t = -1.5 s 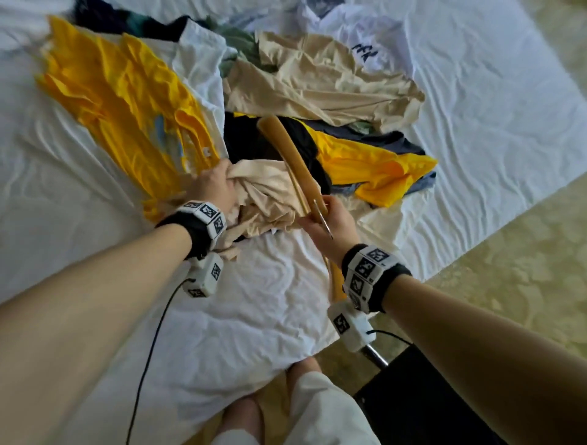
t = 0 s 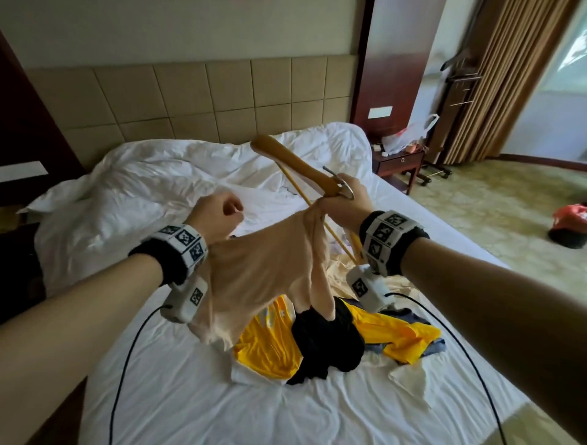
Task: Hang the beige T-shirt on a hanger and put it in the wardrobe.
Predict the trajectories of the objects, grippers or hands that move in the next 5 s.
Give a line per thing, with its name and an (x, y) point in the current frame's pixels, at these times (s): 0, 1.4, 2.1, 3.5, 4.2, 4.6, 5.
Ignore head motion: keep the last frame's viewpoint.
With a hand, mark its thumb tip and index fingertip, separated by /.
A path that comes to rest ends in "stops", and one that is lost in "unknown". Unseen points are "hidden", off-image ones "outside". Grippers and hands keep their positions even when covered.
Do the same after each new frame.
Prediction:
beige T-shirt: (266, 271) (281, 294) (269, 310) (249, 334) (262, 308) (272, 322) (293, 329)
wooden hanger: (326, 185) (300, 237) (321, 198) (317, 134) (307, 249) (330, 272) (325, 283)
left hand: (243, 215)/(241, 212) (261, 185)/(276, 196) (231, 293)/(251, 282) (242, 242)/(235, 244) (188, 228)/(188, 229) (171, 242)/(202, 238) (211, 223)/(233, 217)
right hand: (321, 205)/(322, 188) (288, 250)/(302, 232) (324, 216)/(326, 204) (295, 151)/(300, 142) (303, 271)/(295, 258) (331, 289)/(311, 272) (337, 300)/(325, 295)

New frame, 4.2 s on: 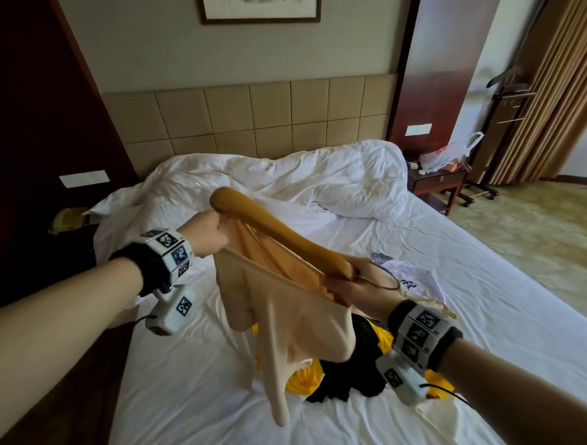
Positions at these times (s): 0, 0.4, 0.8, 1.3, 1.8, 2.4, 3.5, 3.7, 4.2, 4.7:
beige T-shirt: (284, 317) (293, 332) (313, 341) (312, 356) (282, 346) (281, 321) (202, 418) outside hidden hidden
wooden hanger: (330, 263) (352, 288) (346, 299) (322, 252) (284, 226) (260, 181) (82, 291) outside hidden hidden
left hand: (223, 236)/(223, 237) (207, 248)/(234, 246) (243, 233)/(263, 229) (304, 273)/(292, 262) (259, 256)/(248, 246) (241, 283)/(254, 250) (54, 357)/outside outside unknown
right hand: (326, 285)/(318, 271) (352, 305)/(333, 287) (357, 316)/(347, 311) (323, 267)/(324, 267) (328, 262)/(328, 247) (313, 228)/(304, 215) (187, 319)/(170, 295) outside unknown

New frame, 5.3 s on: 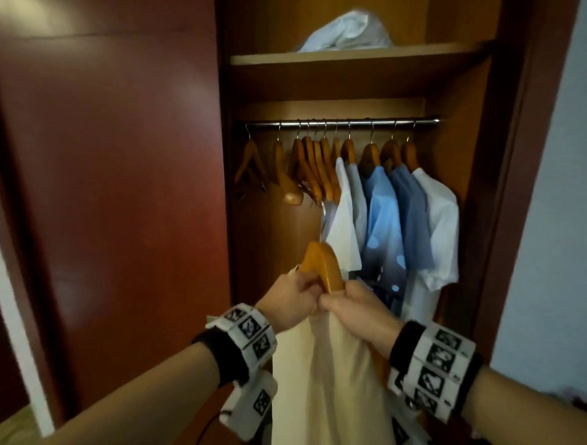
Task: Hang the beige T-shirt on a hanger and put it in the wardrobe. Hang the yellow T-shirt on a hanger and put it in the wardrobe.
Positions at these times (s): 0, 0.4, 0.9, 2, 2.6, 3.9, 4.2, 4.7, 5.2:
beige T-shirt: (326, 385) (322, 301) (357, 268) (315, 221) (325, 220) (325, 220) hidden hidden hidden
wooden hanger: (319, 261) (331, 205) (344, 193) (326, 151) (326, 145) hidden hidden hidden hidden
wooden hanger: (328, 165) (328, 165) (328, 165) (317, 149) (321, 135) outside hidden hidden hidden
left hand: (317, 288)/(325, 296) (321, 219)/(328, 204) (343, 202)/(344, 197) (316, 180)/(317, 165) (321, 171)/(322, 149) outside unknown
right hand: (315, 306)/(318, 308) (319, 232)/(327, 235) (337, 217)/(347, 218) (319, 161)/(322, 168) (326, 149)/(326, 158) outside unknown

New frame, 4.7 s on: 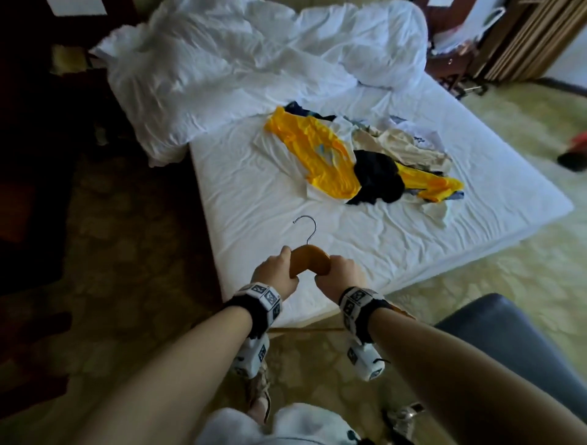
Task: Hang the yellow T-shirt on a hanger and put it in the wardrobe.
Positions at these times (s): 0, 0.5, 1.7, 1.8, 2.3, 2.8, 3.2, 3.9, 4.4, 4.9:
wooden hanger: (308, 259) (356, 202) (373, 166) (373, 166) (380, 130) (374, 32) outside outside outside (394, 5)
yellow T-shirt: (316, 154) (316, 154) (324, 149) (325, 148) (338, 111) (355, 103) (358, 88) (359, 112) (362, 111) (358, 78)
left hand: (294, 275)/(289, 257) (329, 215)/(324, 215) (323, 183)/(319, 183) (324, 182)/(321, 182) (346, 108)/(343, 107) outside outside (369, 57)/(363, 55) (386, 35)/(380, 32) outside
right hand: (325, 276)/(325, 276) (354, 214)/(359, 218) (371, 167)/(368, 172) (371, 167)/(368, 172) (367, 142)/(376, 140) (373, 51)/(372, 43) outside outside outside (381, 29)/(375, 28)

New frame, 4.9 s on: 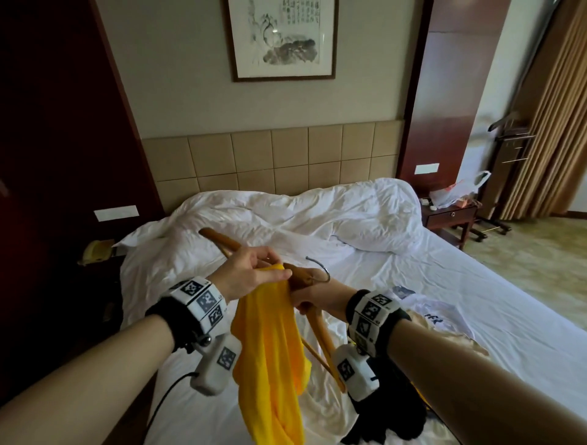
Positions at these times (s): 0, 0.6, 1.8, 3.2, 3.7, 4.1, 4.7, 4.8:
wooden hanger: (301, 276) (277, 289) (335, 256) (327, 303) (319, 293) (291, 278) (256, 257) (254, 260)
yellow T-shirt: (271, 358) (240, 370) (255, 351) (267, 358) (283, 363) (287, 368) (268, 368) (266, 371)
left hand: (293, 272)/(280, 271) (275, 273)/(278, 271) (225, 306)/(219, 315) (168, 283)/(192, 286) (228, 285)/(233, 298) (273, 299)/(266, 293) (239, 287)/(231, 289) (238, 290)/(233, 289)
right hand: (290, 303)/(287, 296) (277, 319)/(258, 312) (330, 276)/(317, 259) (326, 327)/(324, 327) (315, 312)/(326, 315) (287, 293)/(298, 301) (311, 300)/(300, 270) (316, 305)/(314, 295)

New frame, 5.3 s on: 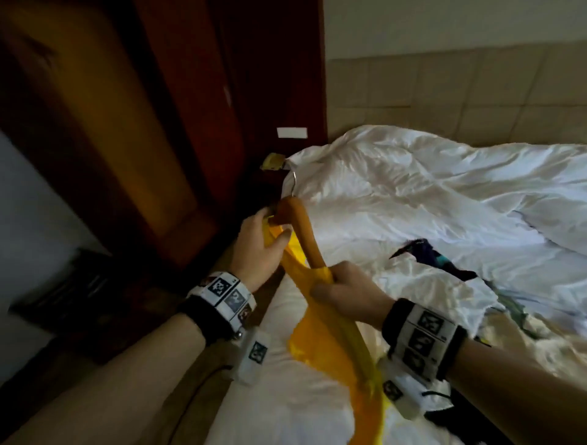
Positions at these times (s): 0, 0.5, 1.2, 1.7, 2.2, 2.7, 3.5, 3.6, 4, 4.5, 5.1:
wooden hanger: (292, 213) (62, 358) hidden hidden hidden hidden hidden hidden hidden hidden hidden
yellow T-shirt: (335, 339) outside outside outside outside hidden hidden hidden hidden hidden hidden
left hand: (290, 228)/(277, 212) (110, 386)/(128, 374) outside unknown
right hand: (311, 293)/(319, 301) (122, 407)/(126, 425) outside outside unknown

